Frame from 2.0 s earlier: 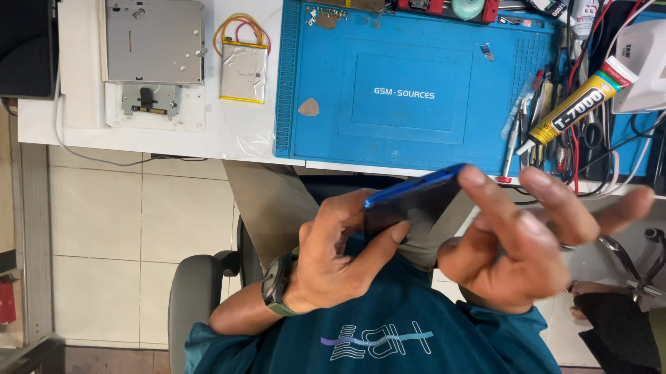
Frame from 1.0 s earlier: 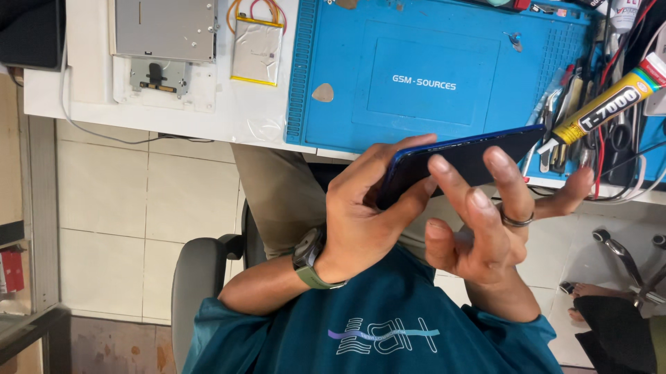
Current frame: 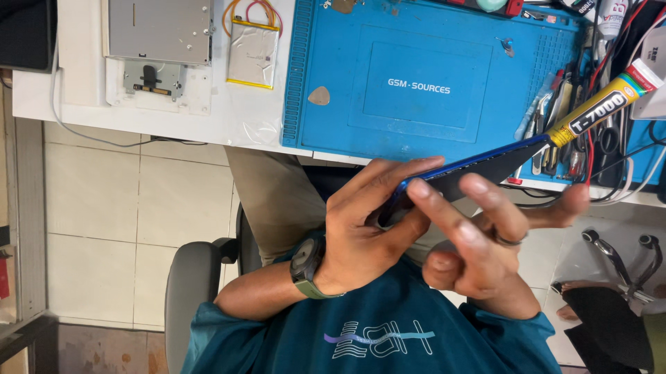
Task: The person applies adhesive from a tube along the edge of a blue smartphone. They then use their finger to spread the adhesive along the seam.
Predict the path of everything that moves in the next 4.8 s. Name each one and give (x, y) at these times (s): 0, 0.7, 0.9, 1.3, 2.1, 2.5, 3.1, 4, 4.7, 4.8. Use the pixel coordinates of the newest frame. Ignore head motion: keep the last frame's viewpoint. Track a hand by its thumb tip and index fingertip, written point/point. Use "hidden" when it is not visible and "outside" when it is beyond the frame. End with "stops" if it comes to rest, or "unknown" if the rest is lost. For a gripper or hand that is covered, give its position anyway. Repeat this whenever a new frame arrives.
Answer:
blue smartphone: (461, 177) (472, 182) (474, 178) (475, 175) (470, 178) (471, 178) (457, 180) (451, 183) (461, 180) (453, 180)
left hand: (423, 202)/(434, 165) (435, 202)/(428, 168) (426, 200)/(428, 167) (432, 199)/(424, 163) (424, 204)/(412, 169) (421, 204)/(409, 169) (409, 206)/(394, 172) (406, 209)/(389, 175) (398, 205)/(399, 172) (405, 208)/(391, 171)
right hand: (449, 259)/(444, 217) (501, 244)/(546, 201) (450, 236)/(466, 217) (451, 236)/(474, 217) (455, 237)/(491, 218) (468, 245)/(509, 231) (528, 237)/(600, 213) (541, 209)/(632, 177) (404, 234)/(515, 209) (445, 238)/(468, 219)

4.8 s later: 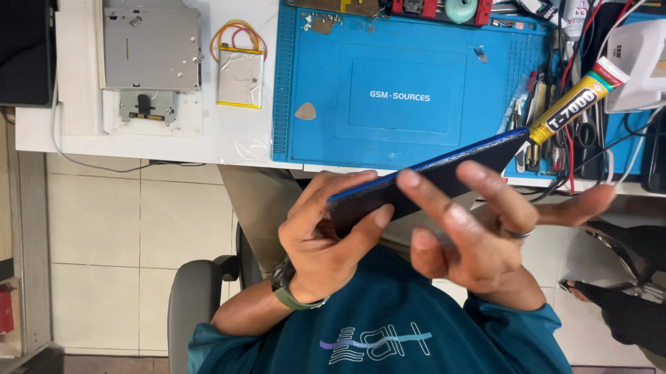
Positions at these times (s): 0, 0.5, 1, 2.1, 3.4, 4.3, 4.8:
blue smartphone: (429, 181) (419, 187) (412, 186) (421, 203) (420, 212) (420, 221) (419, 229)
left hand: (387, 210)/(371, 176) (378, 216)/(355, 184) (372, 219)/(347, 186) (415, 227)/(406, 181) (412, 231)/(406, 187) (410, 243)/(413, 206) (412, 247)/(408, 192)
right hand: (426, 236)/(444, 216) (526, 219)/(623, 178) (513, 197)/(603, 156) (440, 229)/(474, 209) (478, 222)/(499, 198) (479, 249)/(494, 239) (469, 244)/(489, 243)

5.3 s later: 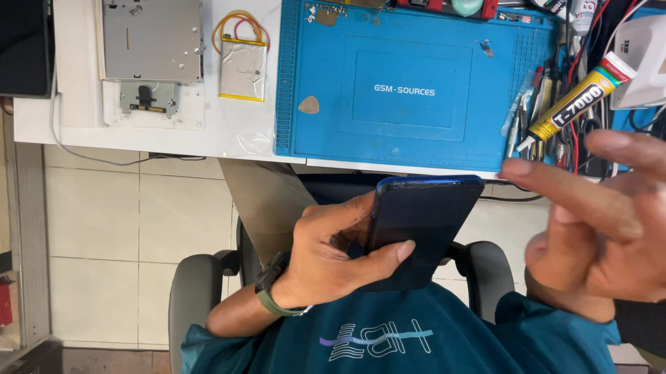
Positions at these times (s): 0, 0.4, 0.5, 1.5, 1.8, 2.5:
blue smartphone: (418, 229) (412, 228) (413, 228) (412, 217) (413, 222) (392, 223)
left hand: (409, 247)/(400, 192) (405, 245)/(399, 193) (405, 245)/(400, 191) (398, 242)/(383, 195) (399, 242)/(387, 200) (382, 232)/(377, 175)
right hand: (562, 222)/(509, 169) (542, 235)/(513, 192) (529, 230)/(518, 196) (562, 221)/(548, 176) (510, 234)/(532, 234) (503, 202)/(501, 173)

